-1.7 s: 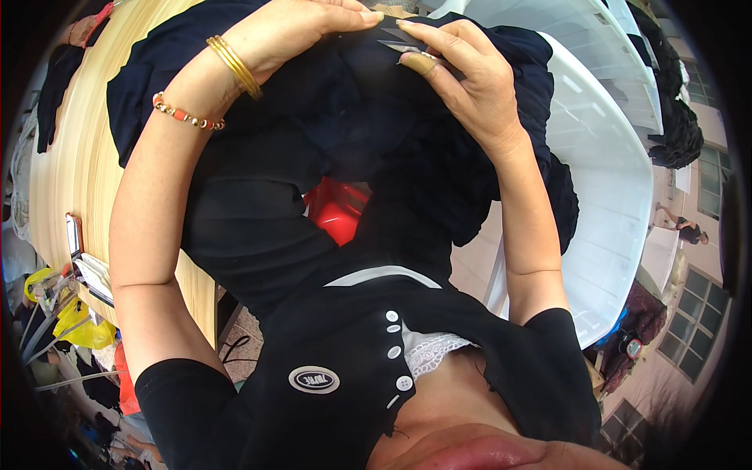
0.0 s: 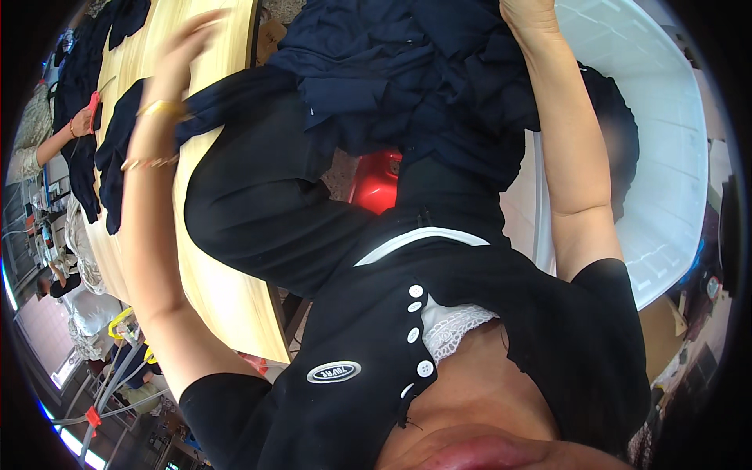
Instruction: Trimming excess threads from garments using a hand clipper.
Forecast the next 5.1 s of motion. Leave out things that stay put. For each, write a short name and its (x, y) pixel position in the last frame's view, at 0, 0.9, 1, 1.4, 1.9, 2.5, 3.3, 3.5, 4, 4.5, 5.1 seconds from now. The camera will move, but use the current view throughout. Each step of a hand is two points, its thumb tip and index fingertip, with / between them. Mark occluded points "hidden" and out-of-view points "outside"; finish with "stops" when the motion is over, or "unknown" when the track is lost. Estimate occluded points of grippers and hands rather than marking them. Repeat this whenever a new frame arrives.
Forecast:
metal thread clipper: hidden outside outside outside outside (327, 6) outside outside outside outside outside
navy garment: (399, 76) (318, 48) (315, 58) (317, 57) (334, 45) (326, 63) (389, 26) (376, 28) (360, 47) (376, 51) (419, 24)
left hand: (201, 31)/(209, 18) (184, 4)/outside (198, 16)/(219, 12) (239, 12)/(262, 8) (269, 10)/(289, 4) (278, 16)/(301, 7) (302, 27)/(321, 10) (297, 17)/(321, 6) (314, 18)/(336, 2) (342, 25)/(353, 10) (355, 29)/(369, 19)
right hand: outside (380, 2)/outside (372, 8)/outside (351, 24)/(353, 10) outside (337, 14)/outside outside outside (384, 14)/outside (372, 9)/(370, 2) outside

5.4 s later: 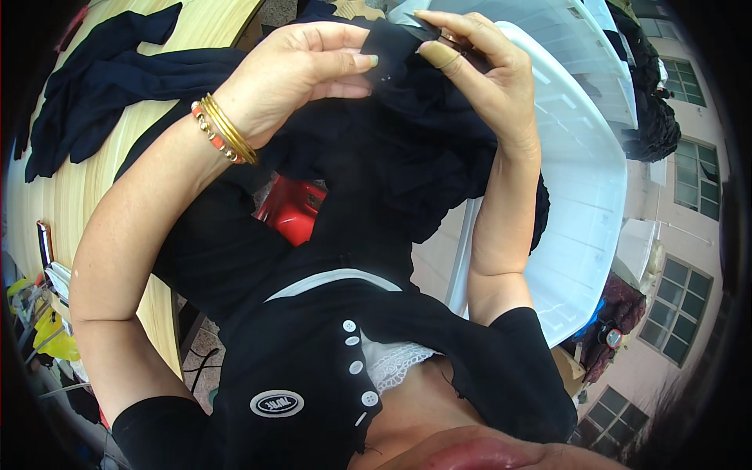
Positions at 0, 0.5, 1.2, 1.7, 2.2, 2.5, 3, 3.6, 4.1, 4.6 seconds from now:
metal thread clipper: (435, 38) (412, 51) (441, 45) hidden hidden hidden hidden (435, 52) (437, 59) (479, 67)
navy garment: (405, 88) (395, 91) (395, 91) (261, 84) (93, 94) stops
navy garment: hidden hidden hidden hidden (367, 107) (359, 98) (393, 112) (380, 136) (367, 125) (399, 123)
right hand: (426, 47)/(422, 19) (416, 66)/(407, 39) (427, 49)/(421, 29) (553, 29)/(576, 10) (495, 17)/(505, 1) (447, 18)/outside (450, 29)/(454, 30) (400, 56)/(400, 36) (419, 76)/(425, 75) (454, 72)/(457, 44)

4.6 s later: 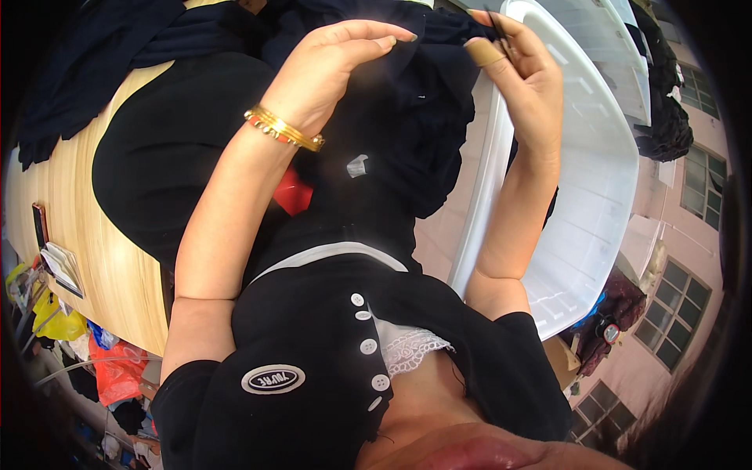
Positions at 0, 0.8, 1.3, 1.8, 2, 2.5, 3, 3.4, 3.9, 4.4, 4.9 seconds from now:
metal thread clipper: (502, 38) (413, 54) (420, 54) (438, 35) (440, 54) (516, 52) (438, 49) (432, 48) (451, 56) (470, 39) (419, 51)
navy garment: (411, 88) (377, 94) (378, 97) (385, 95) (387, 100) (415, 74) (399, 84) (394, 89) (399, 96) (402, 83) (392, 94)
left hand: (395, 39)/(413, 34) (367, 37)/(372, 11) (368, 36)/(375, 12) (385, 36)/(392, 15) (390, 48)/(403, 25) (388, 47)/(400, 34) (387, 41)/(399, 32) (391, 45)/(405, 34) (401, 51)/(410, 45) (380, 44)/(384, 39) (382, 47)/(388, 39)
right hand: (474, 40)/(479, 12) (412, 75)/(407, 40) (413, 73)/(409, 38) (421, 52)/(424, 17) (418, 66)/(418, 52) (487, 41)/(493, 37) (430, 67)/(432, 35) (427, 67)/(428, 38) (422, 73)/(422, 53) (449, 43)/(458, 23) (418, 64)/(416, 41)

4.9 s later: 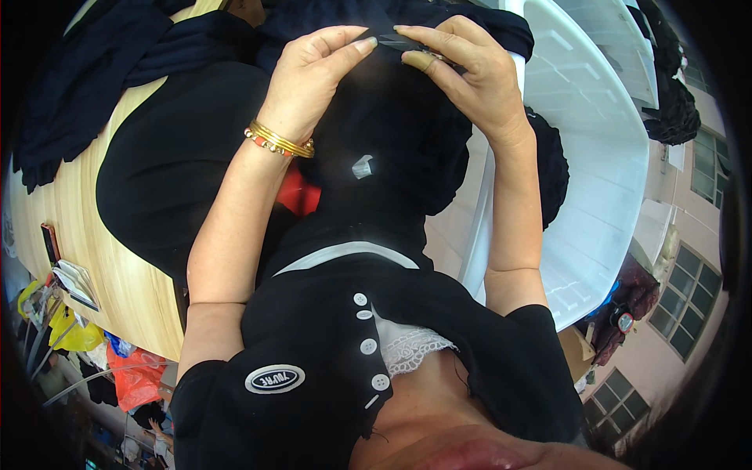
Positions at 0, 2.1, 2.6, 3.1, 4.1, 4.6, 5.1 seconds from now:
metal thread clipper: (411, 46) hidden hidden hidden (520, 51) (462, 28) (453, 26)
navy garment: (388, 92) (88, 78) stops
navy garment: hidden (401, 121) (363, 44) (372, 66) (416, 63) (398, 58) (393, 72)
left hand: (371, 45)/(378, 36) (352, 107)/(344, 92) unknown
right hand: (412, 59)/(407, 35) (529, 8)/outside (539, 10)/outside (448, 25)/(457, 30) (463, 53)/(467, 49) (447, 43)/(455, 9) (447, 40)/(451, 15)

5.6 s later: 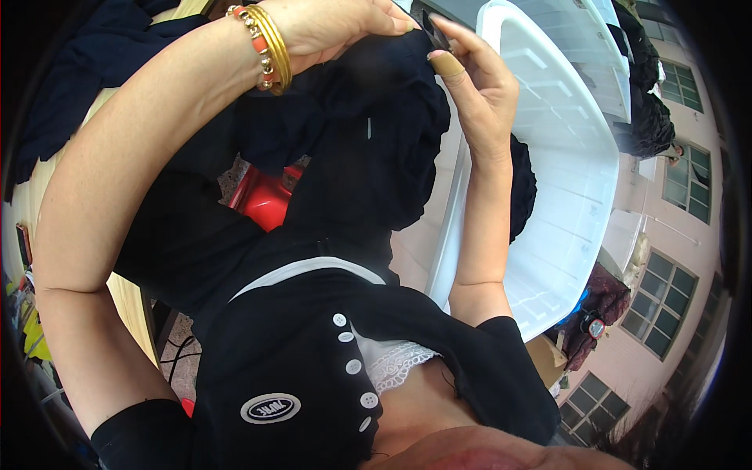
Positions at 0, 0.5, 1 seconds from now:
right hand: (426, 58)/(437, 27) (424, 58)/(434, 30) (430, 57)/(429, 43)

